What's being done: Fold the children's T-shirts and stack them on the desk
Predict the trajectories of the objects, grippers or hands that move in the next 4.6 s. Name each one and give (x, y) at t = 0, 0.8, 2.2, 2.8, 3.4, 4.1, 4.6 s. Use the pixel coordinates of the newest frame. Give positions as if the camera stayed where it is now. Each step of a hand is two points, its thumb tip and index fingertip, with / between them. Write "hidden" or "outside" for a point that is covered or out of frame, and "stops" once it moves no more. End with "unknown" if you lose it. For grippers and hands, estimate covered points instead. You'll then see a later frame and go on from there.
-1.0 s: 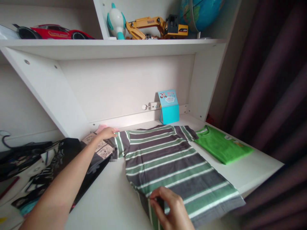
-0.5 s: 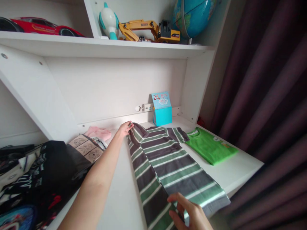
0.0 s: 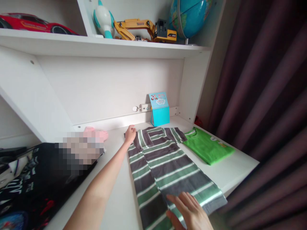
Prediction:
green and grey striped T-shirt: (168, 169) (149, 175) (148, 178) (153, 177) (147, 180) (145, 182) (138, 180)
left hand: (136, 129)/(136, 126) (127, 146)/(126, 140) (131, 150)/(128, 141) (131, 150)/(128, 141) (129, 147)/(130, 141) (124, 142)/(127, 139) (125, 146)/(125, 140)
right hand: (167, 209)/(164, 195) (137, 151)/(138, 150) (139, 142)/(142, 140) (167, 132)/(169, 131) (140, 134)/(138, 130) (185, 191)/(181, 182) outside

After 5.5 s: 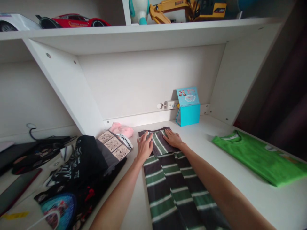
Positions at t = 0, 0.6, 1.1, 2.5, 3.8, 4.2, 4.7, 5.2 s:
green and grey striped T-shirt: (172, 176) (171, 178) (175, 184) (173, 177) (165, 170) (169, 180) (174, 189) outside
left hand: (152, 142)/(153, 135) (158, 145)/(157, 138) (157, 145)/(156, 140) (154, 145)/(154, 138) (153, 135)/(145, 130) (151, 132)/(145, 128) outside/(182, 220) outside
right hand: (164, 136)/(166, 130) (205, 217)/(191, 183) outside (180, 153)/(176, 148) (163, 143)/(165, 134) outside/(198, 213) outside/(203, 221) outside

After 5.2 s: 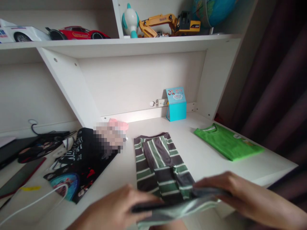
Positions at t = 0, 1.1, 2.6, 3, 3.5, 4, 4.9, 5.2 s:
green and grey striped T-shirt: (163, 179) (155, 149) (167, 149) (166, 150) (173, 150) (208, 142) (234, 135) (229, 140)
left hand: (151, 211)/(162, 203) (141, 137)/(140, 136) (159, 149)/(151, 138) (158, 148)/(150, 138) (153, 157)/(152, 148) (183, 155)/(175, 136) (198, 148)/(190, 135) (142, 134)/(141, 131)
right hand: (211, 192)/(197, 185) (166, 133)/(169, 133) (172, 146)/(172, 137) unknown

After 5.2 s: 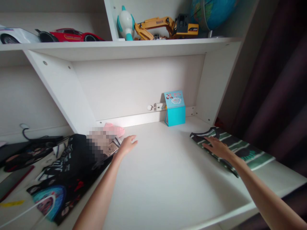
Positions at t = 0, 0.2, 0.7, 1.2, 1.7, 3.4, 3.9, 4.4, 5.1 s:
dark grey printed T-shirt: (103, 144) (98, 142) (97, 141) (150, 152) (149, 154) (167, 119) (195, 149) (169, 168) (157, 179)
black printed T-shirt: (72, 165) (72, 165) (72, 165) (72, 165) (72, 165) (72, 165) (72, 165) (72, 165) (82, 171)
left hand: (138, 141)/(137, 137) (120, 147)/(118, 141) (92, 127)/(94, 125) (137, 113)/(139, 116) (138, 132)/(139, 133) unknown
right hand: (203, 143)/(203, 137) (185, 144)/(184, 139) (177, 149)/(175, 148) (161, 150)/(161, 147) (190, 125)/(188, 124) (269, 88)/(264, 76) unknown

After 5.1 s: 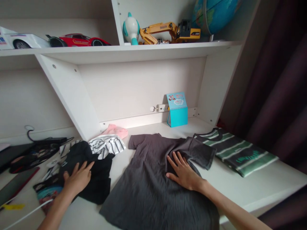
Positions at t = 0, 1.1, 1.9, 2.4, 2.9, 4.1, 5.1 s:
dark grey printed T-shirt: (163, 179) (164, 169) (166, 168) (170, 168) (177, 167) (172, 176) (165, 180)
left hand: (90, 169)/(94, 162) (143, 143)/(139, 137) (127, 144)/(126, 144) (122, 139)/(119, 140) (146, 126)/(145, 127) (151, 149)/(146, 141) (145, 144)/(144, 140)
right hand: (166, 174)/(167, 157) (167, 138)/(169, 132) (133, 220)/(132, 213) (155, 205)/(146, 196) (184, 204)/(181, 207) (181, 139)/(183, 137) (197, 190)/(193, 183)

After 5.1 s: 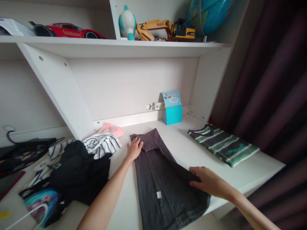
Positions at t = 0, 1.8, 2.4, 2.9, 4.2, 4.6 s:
dark grey printed T-shirt: (163, 176) (163, 178) (156, 162) (154, 153) (166, 162) (167, 160)
left hand: (142, 142)/(141, 139) outside/(163, 225) (138, 146)/(137, 147) (138, 138)/(137, 136) (156, 154)/(153, 145) (160, 153)/(151, 142)
right hand: (193, 182)/(190, 177) (209, 198)/(193, 193) (161, 140)/(160, 139) (163, 134)/(162, 131) (173, 159)/(170, 151) unknown

